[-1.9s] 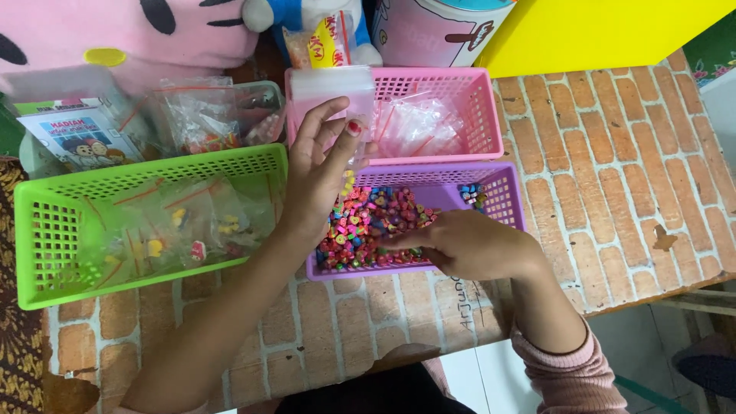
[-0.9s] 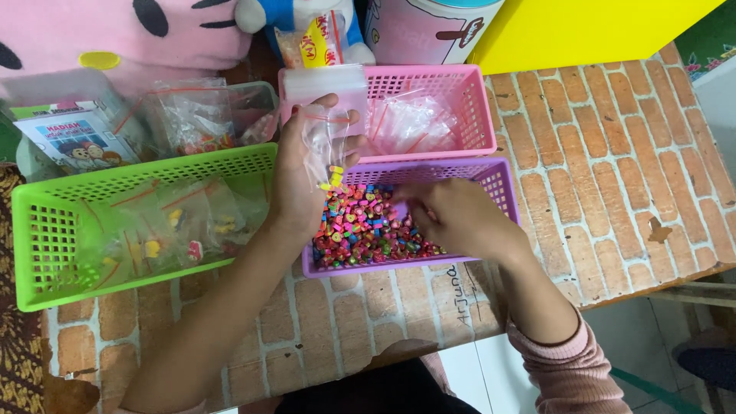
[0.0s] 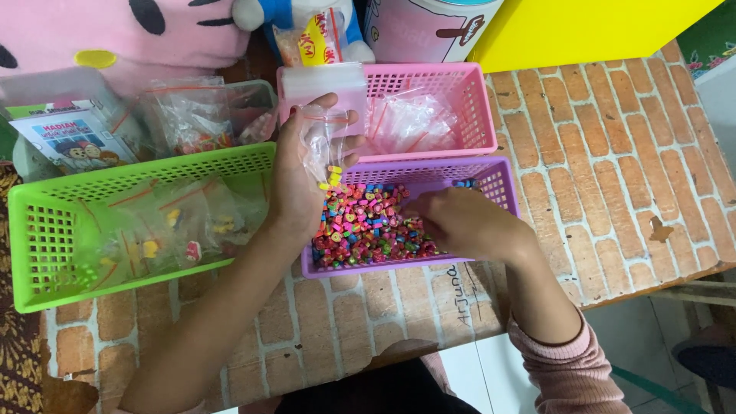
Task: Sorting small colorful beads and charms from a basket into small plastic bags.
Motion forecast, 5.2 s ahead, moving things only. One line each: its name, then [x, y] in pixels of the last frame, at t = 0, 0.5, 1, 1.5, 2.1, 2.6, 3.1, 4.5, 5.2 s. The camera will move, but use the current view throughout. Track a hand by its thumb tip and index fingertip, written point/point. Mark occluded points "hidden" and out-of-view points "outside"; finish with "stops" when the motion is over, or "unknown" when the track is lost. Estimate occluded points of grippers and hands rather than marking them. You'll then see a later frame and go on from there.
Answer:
small clear zip bag with yellow beads: [325, 149] [323, 151] [365, 179] [343, 176] [328, 202] [318, 220] [322, 220] [341, 193] [291, 160]
left hand: [293, 111]/[333, 98] [293, 111]/[335, 100] [366, 149]/[393, 122] [333, 156]/[340, 149] [311, 187]/[335, 172] [306, 196]/[322, 192] [311, 196]/[321, 192] [345, 228]/[360, 187] [283, 168]/[313, 147]
right hand: [417, 214]/[403, 216] [407, 197]/[381, 183] [394, 180]/[388, 158] [345, 157]/[353, 153] [342, 179]/[349, 186] [322, 205]/[330, 200] [326, 197]/[331, 197] [355, 159]/[347, 172] [343, 191]/[312, 152]

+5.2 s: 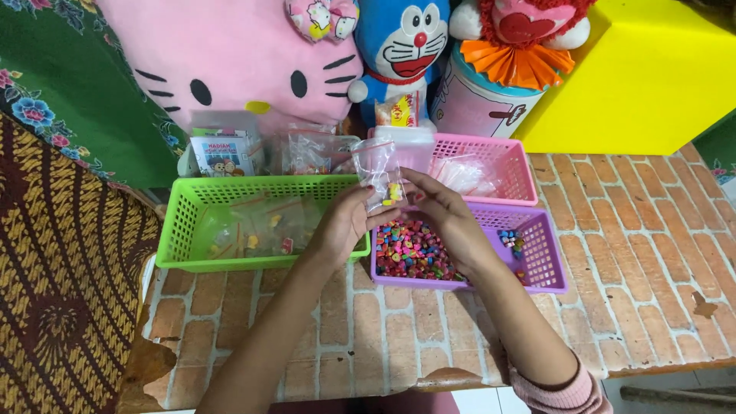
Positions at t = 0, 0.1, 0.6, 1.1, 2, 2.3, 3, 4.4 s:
small clear zip bag with yellow beads: [379, 177] [378, 178] [385, 182] [429, 170] [378, 186] [385, 196] [405, 190] [303, 136]
left hand: [373, 182]/[392, 175] [372, 183]/[389, 185] [378, 186]/[387, 197] [394, 194]/[401, 167] [375, 192]/[402, 177] [384, 199]/[414, 191] [381, 194]/[411, 184] [301, 165]/[289, 127]
right hand: [418, 198]/[397, 172] [413, 203]/[395, 172] [409, 208]/[394, 180] [441, 176]/[442, 184] [403, 201]/[401, 175] [400, 200]/[406, 183] [423, 187]/[425, 189] [326, 184]/[308, 151]

